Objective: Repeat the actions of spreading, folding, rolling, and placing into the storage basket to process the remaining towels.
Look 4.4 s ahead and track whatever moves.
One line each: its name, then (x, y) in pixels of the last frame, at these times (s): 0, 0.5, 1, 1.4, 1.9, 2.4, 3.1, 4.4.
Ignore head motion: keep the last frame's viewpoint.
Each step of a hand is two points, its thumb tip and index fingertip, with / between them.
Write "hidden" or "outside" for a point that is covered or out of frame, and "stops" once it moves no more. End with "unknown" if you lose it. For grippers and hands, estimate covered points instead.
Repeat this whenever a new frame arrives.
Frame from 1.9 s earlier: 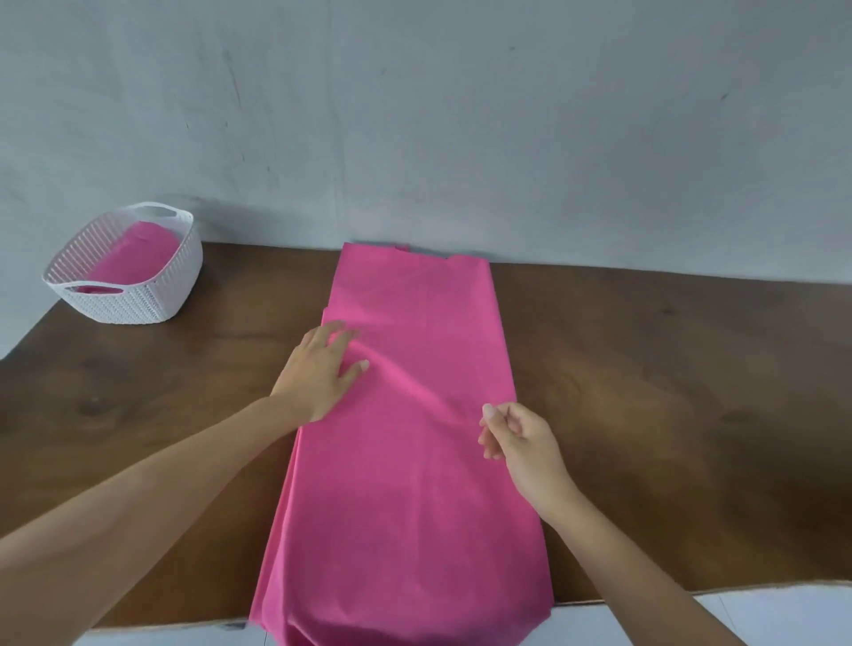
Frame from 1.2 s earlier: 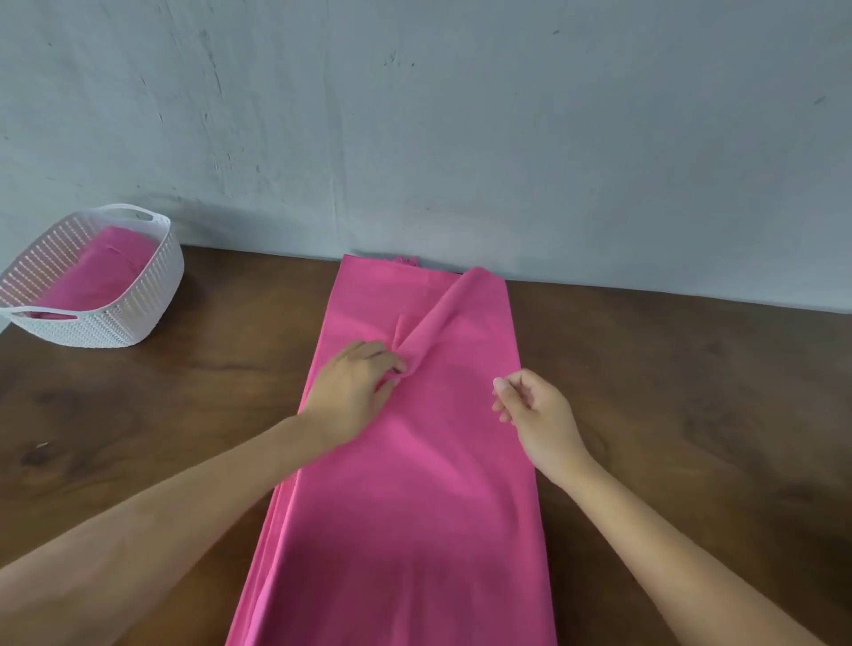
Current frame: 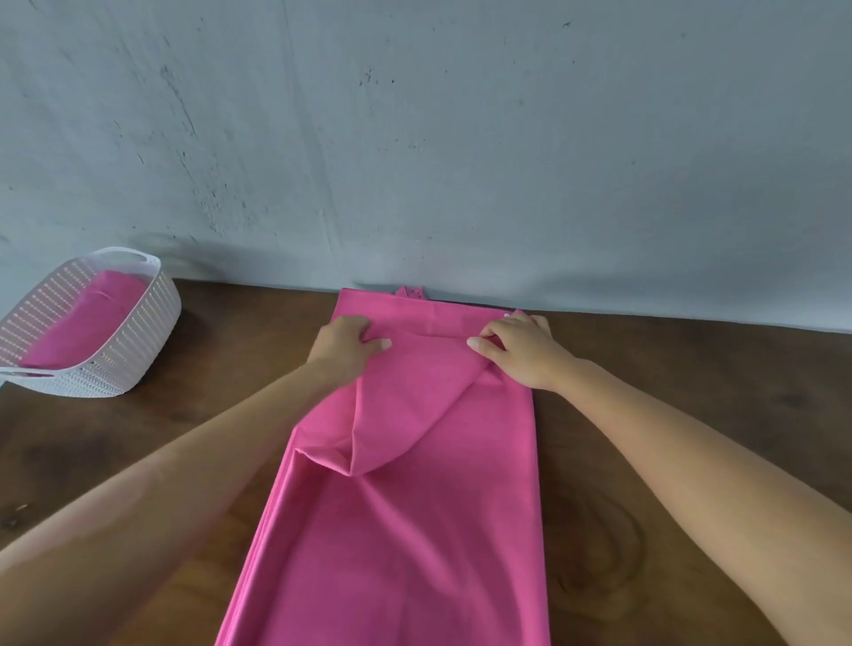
pink towel: (410, 499) (410, 469) (408, 462) (391, 514) (379, 606) outside outside hidden
left hand: (382, 340)/(358, 347) (350, 306)/(328, 317) (355, 300)/(326, 302) (323, 327)/(315, 345) (310, 423)/(298, 433) (280, 521)/(256, 548) outside outside
right hand: (471, 340)/(484, 349) (484, 311)/(514, 331) (503, 323)/(524, 331) (521, 350)/(522, 344) (535, 443)/(543, 447) (534, 586)/(540, 586) outside outside

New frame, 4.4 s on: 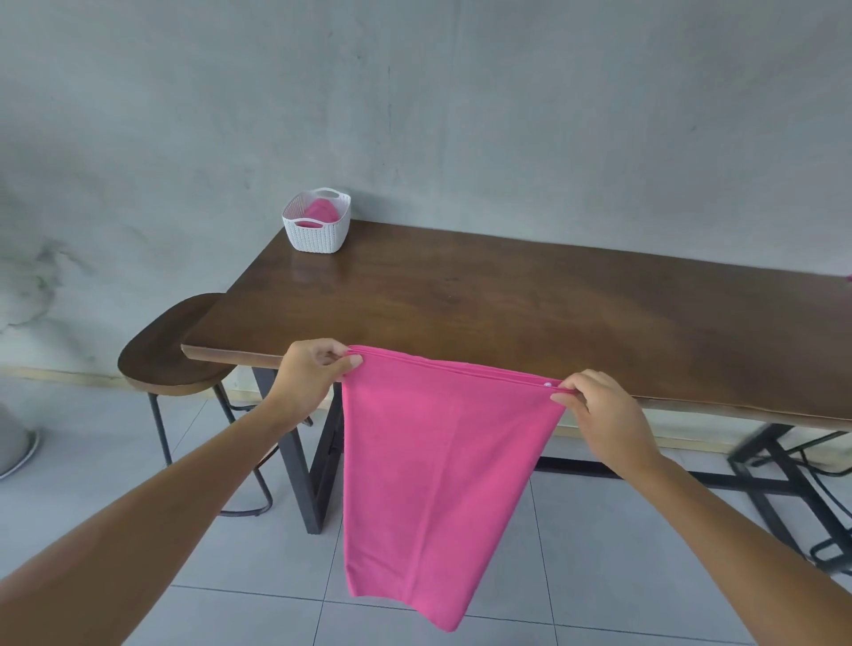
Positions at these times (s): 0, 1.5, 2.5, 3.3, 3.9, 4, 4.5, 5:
pink towel: (437, 480) (521, 396) (525, 369) (507, 316) (501, 290) (501, 288) (500, 302) (500, 302)
left hand: (359, 360)/(356, 368) (445, 316)/(451, 317) (449, 296)/(455, 294) (448, 248)/(453, 246) (456, 224)/(449, 219) (462, 221)/(451, 215) (477, 221)/(474, 222) (531, 247)/(526, 248)
right hand: (557, 391)/(563, 401) (621, 341)/(617, 346) (581, 307)/(578, 308) (553, 258)/(552, 258) (542, 238)/(544, 236) (541, 238)/(546, 233) (538, 249)/(540, 245) (562, 290)/(559, 286)

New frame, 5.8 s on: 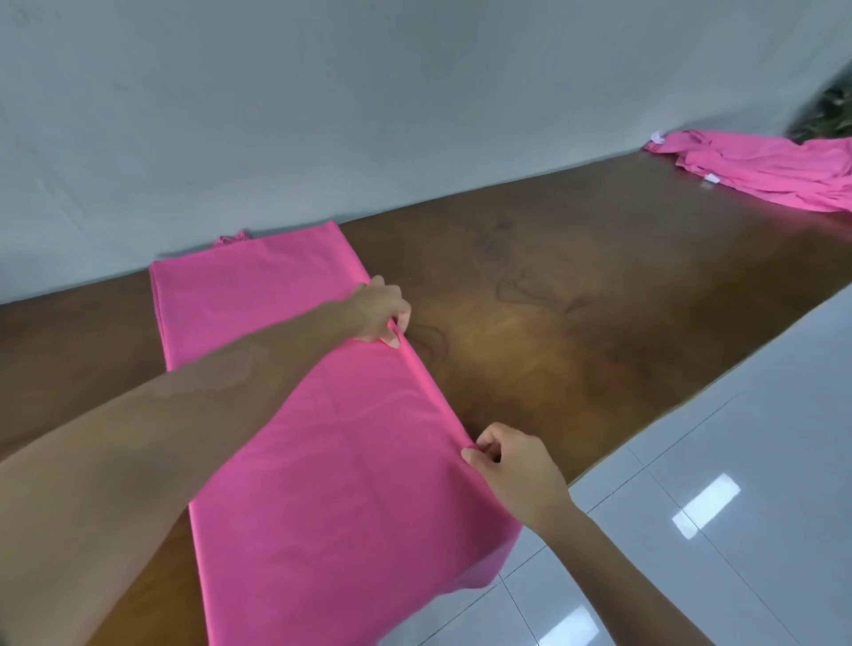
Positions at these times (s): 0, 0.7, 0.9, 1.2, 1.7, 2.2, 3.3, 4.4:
pink towel: (326, 426) (348, 477) (356, 488) (340, 505) (239, 573) (256, 519) (272, 541) (259, 526)
left hand: (396, 343)/(399, 333) (366, 332)/(370, 327) (356, 336)/(355, 329) (335, 339)/(334, 332) (214, 362)/(210, 358) (173, 443)/(205, 412) (341, 611)/(332, 529) (340, 609)/(330, 532)
right hand: (466, 448)/(480, 457) (502, 547)/(528, 564) (522, 586)/(544, 585) outside/(558, 635) outside outside (412, 645)/outside outside

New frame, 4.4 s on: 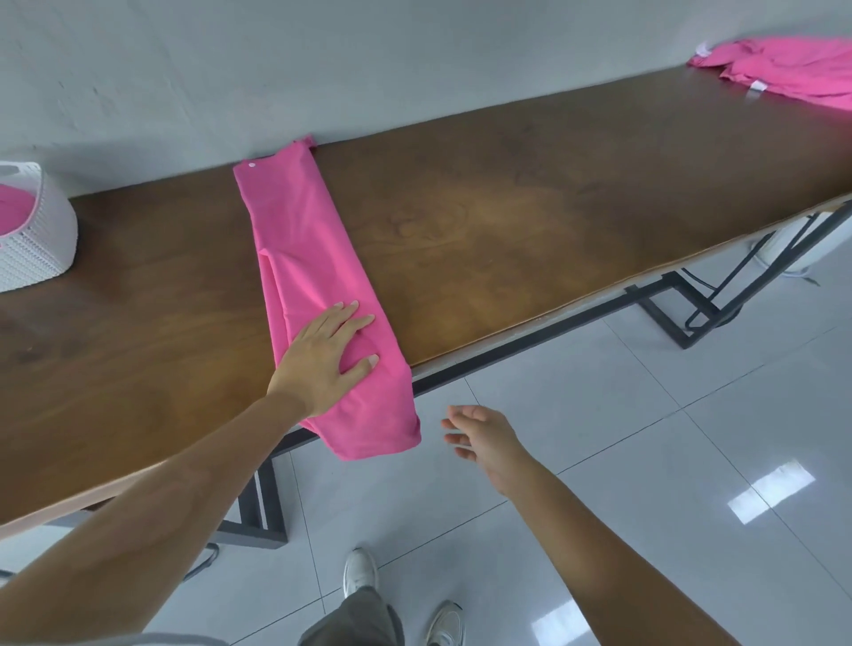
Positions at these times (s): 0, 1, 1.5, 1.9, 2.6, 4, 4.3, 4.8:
pink towel: (319, 304) (310, 277) (311, 268) (306, 243) (300, 229) (281, 216) (290, 244) (299, 276)
left hand: (374, 355)/(369, 315) (264, 218)/(259, 210) (242, 173)/(237, 184) (261, 152)/(258, 163) (275, 157)/(261, 158) (242, 133)/(225, 160) (256, 156)/(244, 180) (263, 189)/(255, 198)
right hand: (451, 407)/(446, 412) (361, 221)/(357, 226) (349, 193)/(347, 199) (342, 169)/(339, 173) (306, 164)/(291, 145) (292, 146)/(304, 126) (307, 160)/(319, 140) (337, 187)/(339, 187)

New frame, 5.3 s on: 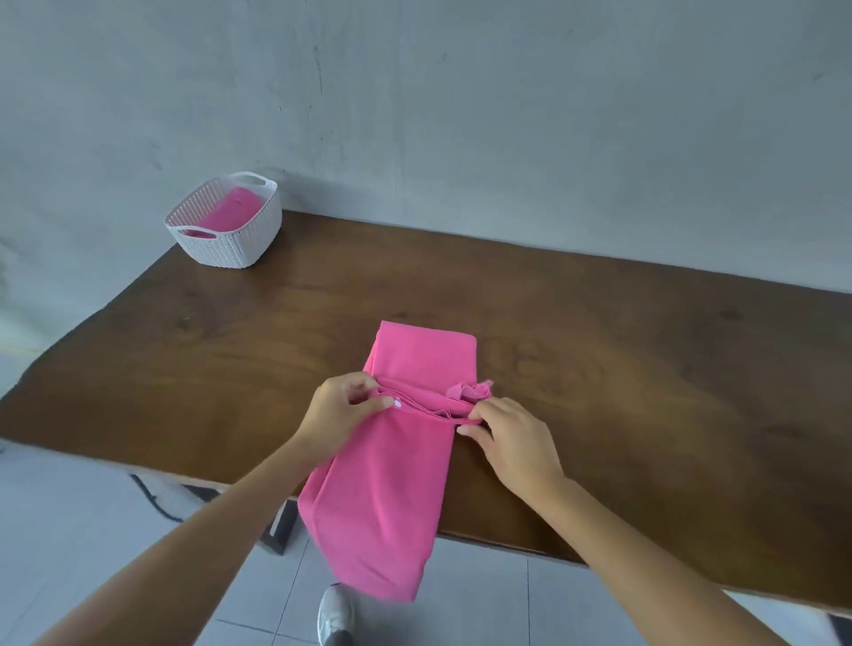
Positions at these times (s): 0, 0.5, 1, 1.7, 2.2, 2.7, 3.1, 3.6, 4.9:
pink towel: (393, 466) (403, 465) (413, 493) (397, 540) (395, 507) (426, 478) (445, 511) (447, 506) (448, 444)
left hand: (399, 401)/(378, 407) (384, 477)/(360, 488) (321, 594)/(283, 594) (232, 601)/(212, 594) (203, 570)/(188, 563) (289, 529)/(263, 527) (344, 451)/(341, 462) (390, 412)/(395, 422) (421, 265)/(418, 250)
right hand: (460, 430)/(474, 428) (459, 502)/(477, 504) (424, 644)/(454, 631) (385, 601)/(409, 601) (359, 555)/(383, 554) (422, 564)/(457, 571) (470, 493)/(474, 515) (495, 436)/(485, 442) (483, 265)/(480, 268)

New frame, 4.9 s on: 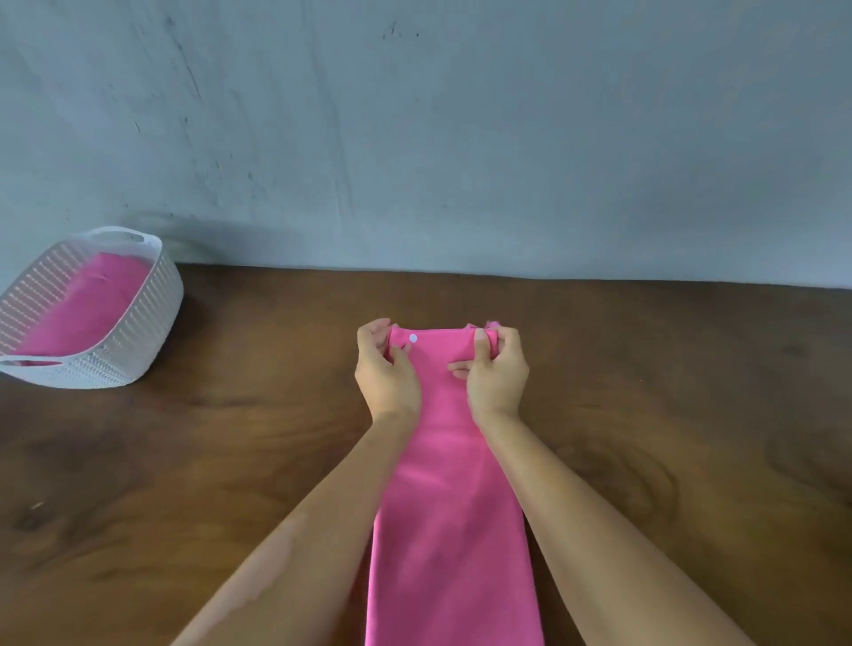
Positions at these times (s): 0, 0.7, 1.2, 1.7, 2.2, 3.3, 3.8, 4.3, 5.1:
pink towel: (449, 499) (479, 458) (462, 471) (462, 471) (451, 463) (512, 457) (536, 464) (560, 468) (580, 473)
left hand: (397, 343)/(389, 322) (420, 291)/(448, 278) (430, 288)/(459, 294) (480, 534)/(501, 467) (499, 611)/(513, 495) (633, 490)/(542, 420) (646, 489)/(627, 443) (697, 564)/(668, 542) (684, 541)/(671, 522)
right hand: (485, 334)/(480, 338) (479, 268)/(488, 261) (510, 386)/(502, 373) (517, 581)/(526, 554) outside (778, 515)/(779, 523) (771, 496)/(764, 482) (828, 618)/(818, 581) outside

